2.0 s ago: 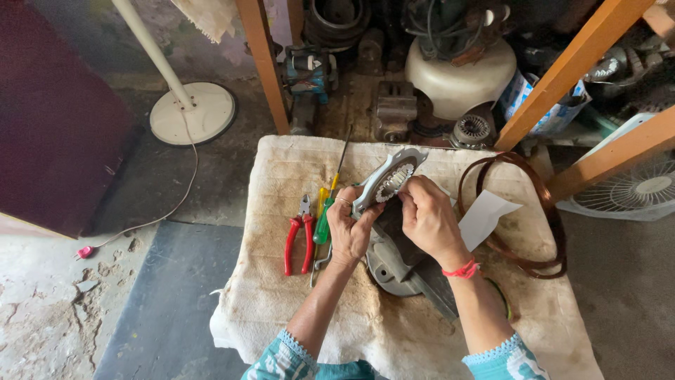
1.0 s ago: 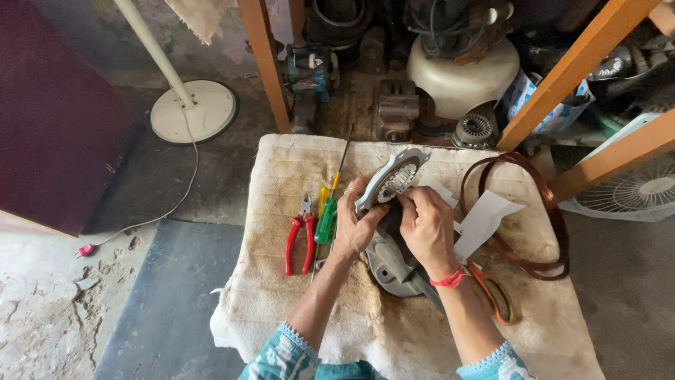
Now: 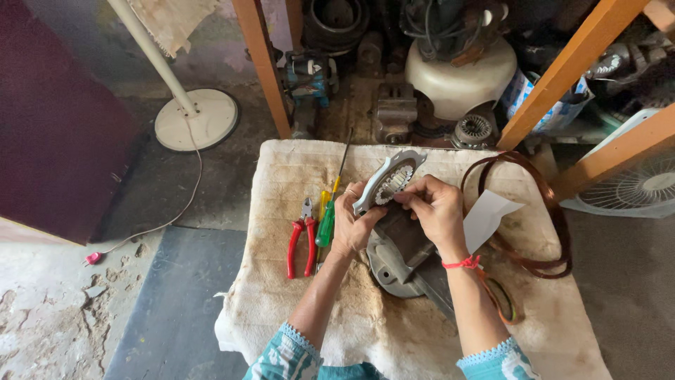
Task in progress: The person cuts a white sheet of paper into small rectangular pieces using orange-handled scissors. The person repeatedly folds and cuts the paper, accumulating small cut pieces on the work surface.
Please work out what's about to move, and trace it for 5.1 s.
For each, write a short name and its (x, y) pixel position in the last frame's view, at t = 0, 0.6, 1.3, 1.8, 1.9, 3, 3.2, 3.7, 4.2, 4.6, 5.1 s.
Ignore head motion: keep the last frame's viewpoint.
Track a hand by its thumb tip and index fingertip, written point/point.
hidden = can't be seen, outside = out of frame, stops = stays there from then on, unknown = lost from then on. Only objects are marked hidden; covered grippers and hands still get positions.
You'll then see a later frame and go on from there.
small white paper piece: hidden hidden hidden hidden hidden hidden hidden (398, 198) (395, 194) (400, 202) (418, 266)
left hand: (383, 211)/(379, 183) (384, 212)/(382, 194) (377, 295)/(378, 280) (368, 284)/(367, 273) (343, 260)/(345, 251) (336, 189)/(366, 185) (341, 189)/(365, 184) (341, 185)/(372, 194) (342, 185)/(371, 194) (338, 185)/(365, 185) (406, 258)/(406, 267)
right hand: (400, 195)/(405, 198) (456, 248)/(449, 249) (420, 277)/(426, 279) (425, 276)/(429, 279) (428, 271)/(431, 272) (399, 209)/(405, 202) (399, 208)/(407, 202) (400, 200)/(405, 204) (398, 193)/(402, 211) (409, 204)/(407, 217) (419, 284)/(416, 275)

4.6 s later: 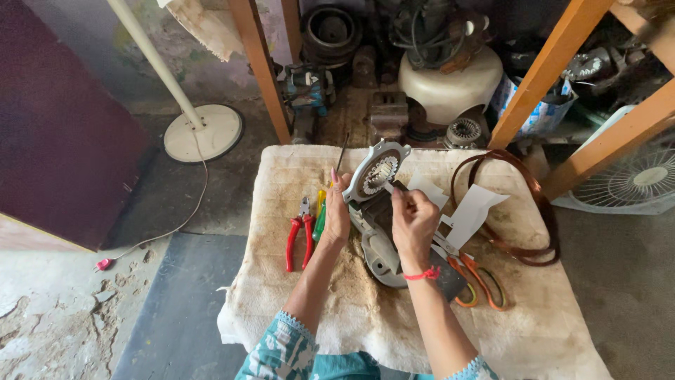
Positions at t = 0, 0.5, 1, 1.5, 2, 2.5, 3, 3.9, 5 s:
white paper strip: (439, 249) (439, 249) (439, 249) (438, 244) (436, 239) (435, 234) (430, 224) (450, 220) (453, 214)
small white paper piece: (389, 188) (404, 241) (405, 228) (409, 225) (413, 221) (417, 218) (416, 217) (426, 223) (425, 225)
left hand: (332, 175)/(358, 177) (394, 237)/(395, 246) (402, 221)/(400, 216) (405, 209)/(408, 205) (404, 213)/(406, 199) (410, 218)/(405, 214) (410, 220)/(411, 217) (420, 228)/(419, 225) (424, 232)/(424, 227)
right hand: (397, 190)/(396, 202) (405, 256)/(401, 246) (460, 234)/(460, 227) (440, 251)/(440, 240) (449, 253)/(442, 249) (433, 225)/(428, 220) (427, 217)/(427, 216) (441, 227)/(433, 222) (432, 222)/(431, 221)

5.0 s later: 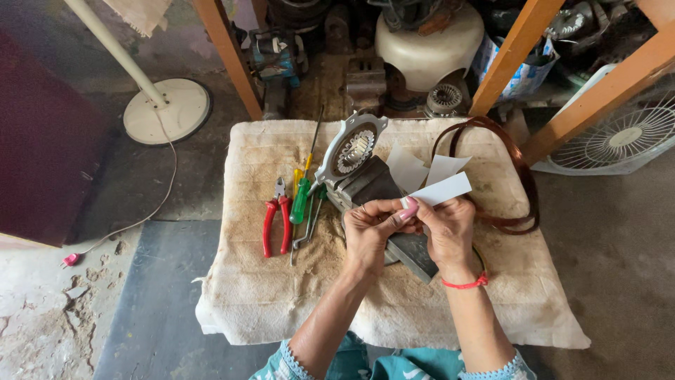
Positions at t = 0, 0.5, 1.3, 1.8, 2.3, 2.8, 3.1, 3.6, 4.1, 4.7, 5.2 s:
orange-handled scissors: (477, 259) (477, 259) (477, 259) (477, 259) (440, 234) (437, 239) (444, 244) (458, 254) (425, 255) (416, 281) (413, 240)
white paper strip: (438, 191) (433, 194) (430, 191) (426, 193) (427, 184) (423, 171) (426, 174) (420, 167) (404, 179) (413, 167) (424, 173)
small white paper piece: (408, 204) (407, 205) (406, 202) (401, 201) (402, 190) (399, 175) (400, 179) (395, 173) (395, 175) (390, 176) (398, 180)
left hand: (407, 212)/(408, 206) (403, 206)/(404, 205) (403, 203)/(404, 204) (396, 196)/(398, 201) (399, 186)/(401, 190) (394, 172)/(395, 175) (395, 174)/(397, 176) (391, 170)/(393, 173) (389, 170)/(391, 172) (384, 171)/(386, 172) (392, 176)/(394, 178)
right hand: (416, 201)/(415, 200) (418, 199)/(412, 202) (415, 207)/(410, 211) (414, 210)/(411, 210) (451, 269)/(466, 244) (451, 269)/(457, 253) (457, 273)/(472, 250) (464, 297)/(467, 271) (432, 285)/(425, 277) (413, 310)/(413, 296) (421, 273)/(416, 267)

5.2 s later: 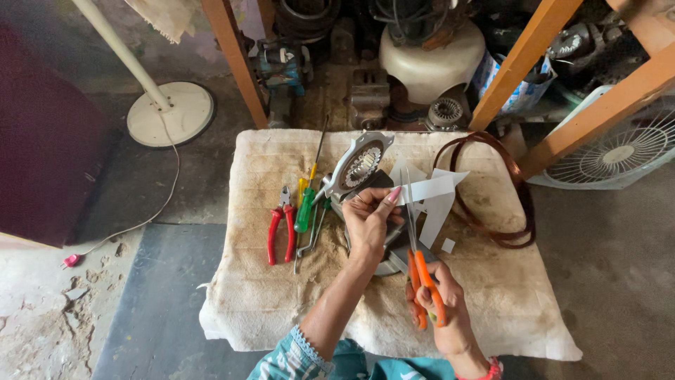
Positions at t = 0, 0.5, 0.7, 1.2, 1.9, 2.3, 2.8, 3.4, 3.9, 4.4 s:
orange-handled scissors: (415, 254) (412, 240) (409, 244) (411, 257) (430, 251) (438, 247) (443, 245) (448, 254) (447, 263) (447, 263)
white paper strip: (425, 189) (430, 195) (425, 199) (421, 206) (439, 205) (439, 209) hidden hidden hidden hidden
small white paper piece: (401, 195) (403, 199) (400, 204) (398, 211) (416, 208) (419, 211) (423, 210) (415, 210) (413, 218) (396, 221)
left hand: (395, 191)/(396, 193) (398, 195)/(399, 198) (396, 200)/(397, 203) (396, 206)/(397, 209) (413, 204)/(416, 208) (419, 204)/(419, 210) (422, 203)/(422, 209) (414, 212)/(413, 208) (414, 229)/(413, 213) (391, 227)/(392, 215)
right hand: (421, 287)/(415, 280) (426, 275)/(411, 264) (424, 278)/(408, 269) (415, 286)/(405, 281) (419, 283)/(421, 278) (427, 275)/(427, 274) (433, 274)/(434, 272) (459, 271)/(462, 253) (419, 218)/(421, 223) (420, 227)/(420, 234)

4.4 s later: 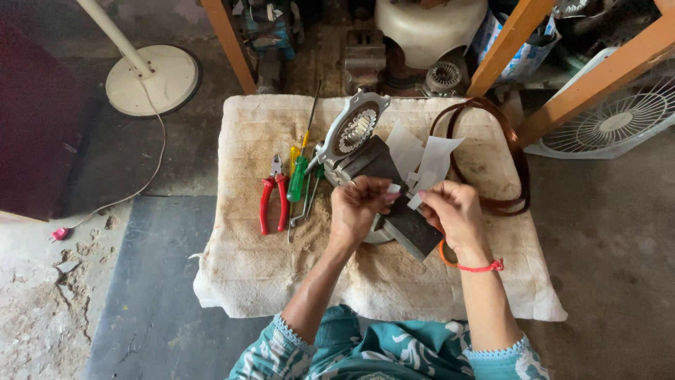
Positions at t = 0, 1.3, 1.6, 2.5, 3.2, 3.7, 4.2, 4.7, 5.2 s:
small white paper piece: (393, 189) (395, 180) (396, 177) (395, 176) (409, 182) (415, 188) stops
small white paper piece: (416, 201) (399, 217) stops
left hand: (388, 196)/(389, 183) (394, 181)/(393, 178) (394, 181)/(394, 177) (393, 179)/(392, 178) (408, 185)/(405, 185) (412, 191)/(410, 190) stops
right hand: (418, 196)/(418, 202) (423, 196)/(427, 169) (425, 197)/(433, 177) (424, 199)/(427, 175) (457, 174)/(459, 172) (454, 176)/(454, 176) (450, 179)/(450, 178) (448, 179)/(448, 177) (423, 198)/(443, 173)

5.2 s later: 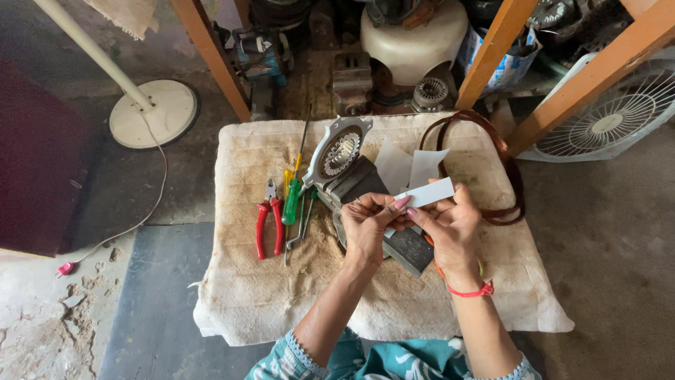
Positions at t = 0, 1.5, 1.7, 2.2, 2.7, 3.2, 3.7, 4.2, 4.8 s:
orange-handled scissors: (433, 244) (434, 236) (438, 237) (424, 270) (407, 236) (406, 239) (406, 240) (419, 238) (442, 227)
white paper strip: (425, 194) (411, 187) (407, 182) (399, 179) (410, 190) (407, 192) (406, 192) (428, 204) (428, 204)
small white paper piece: (402, 199) (391, 191) (388, 187) (380, 187) (393, 194) (390, 195) (390, 195) (405, 198) (398, 206)
left hand: (401, 200)/(399, 203) (390, 186)/(391, 190) (387, 183)/(387, 188) (380, 182)/(381, 188) (391, 190)/(392, 194) (389, 192)/(389, 196) (389, 191)/(389, 195) (406, 193)/(404, 200) (397, 203)/(396, 208)
right hand: (413, 210)/(431, 184) (442, 265)/(457, 237) (465, 264)/(469, 240) (431, 305)/(428, 294) (421, 271)/(414, 264) (418, 275)/(412, 266) (413, 277)/(414, 266) (423, 270)/(424, 264) (457, 253)/(465, 228)

